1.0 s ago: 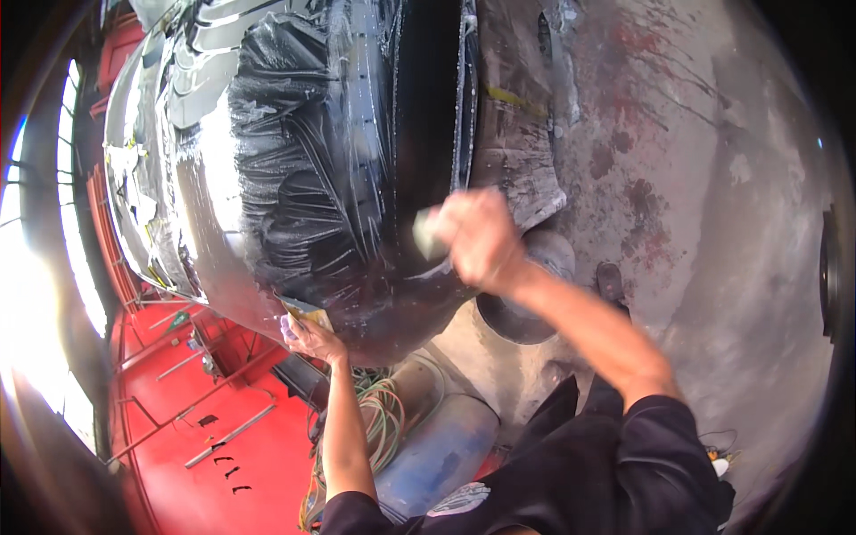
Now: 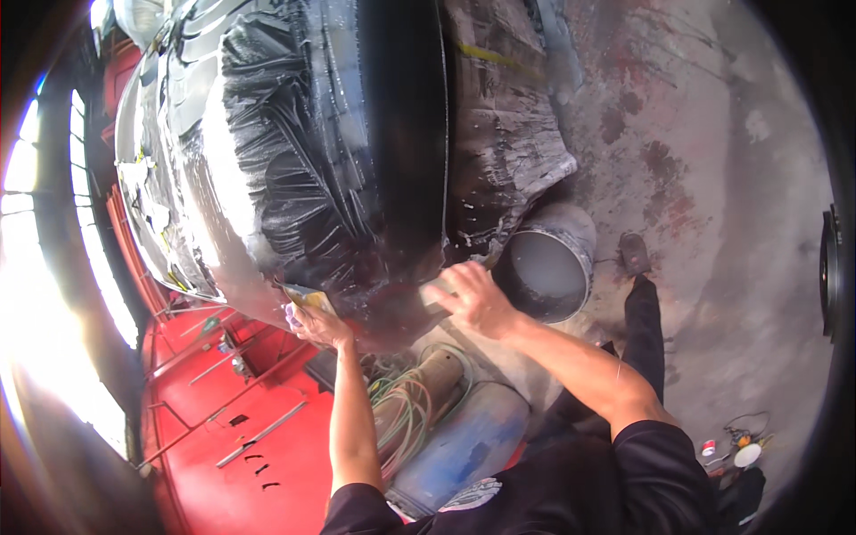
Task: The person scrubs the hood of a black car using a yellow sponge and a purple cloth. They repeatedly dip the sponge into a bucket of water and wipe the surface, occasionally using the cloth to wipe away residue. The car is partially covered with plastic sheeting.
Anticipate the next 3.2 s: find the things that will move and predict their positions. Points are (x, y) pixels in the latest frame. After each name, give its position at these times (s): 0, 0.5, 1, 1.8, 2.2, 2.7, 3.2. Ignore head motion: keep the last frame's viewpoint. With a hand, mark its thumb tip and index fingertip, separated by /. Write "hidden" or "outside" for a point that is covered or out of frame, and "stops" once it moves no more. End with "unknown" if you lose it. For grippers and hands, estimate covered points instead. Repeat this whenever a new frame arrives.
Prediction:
grey-white sanding block: (436, 293) (722, 244) (382, 450) (395, 425) (406, 386) (388, 385) (422, 371)
flat yellow sponge: (310, 302) (311, 279) (365, 372) (372, 371) (377, 370) (384, 376) hidden
purple cloth: (292, 316) (294, 306) hidden hidden (435, 409) (436, 406) (434, 366)
left hand: (303, 306)/(290, 303) (304, 297)/(296, 291) (362, 384)/(362, 372) (389, 429)/(374, 395) (404, 411)/(387, 362) (393, 405)/(380, 356) (386, 365)/(390, 336)
right hand: (453, 297)/(437, 282) (711, 248)/(723, 225) (403, 455)/(362, 446) (412, 450)/(370, 413) (449, 395)/(383, 368) (401, 418)/(379, 358) (411, 379)/(409, 356)

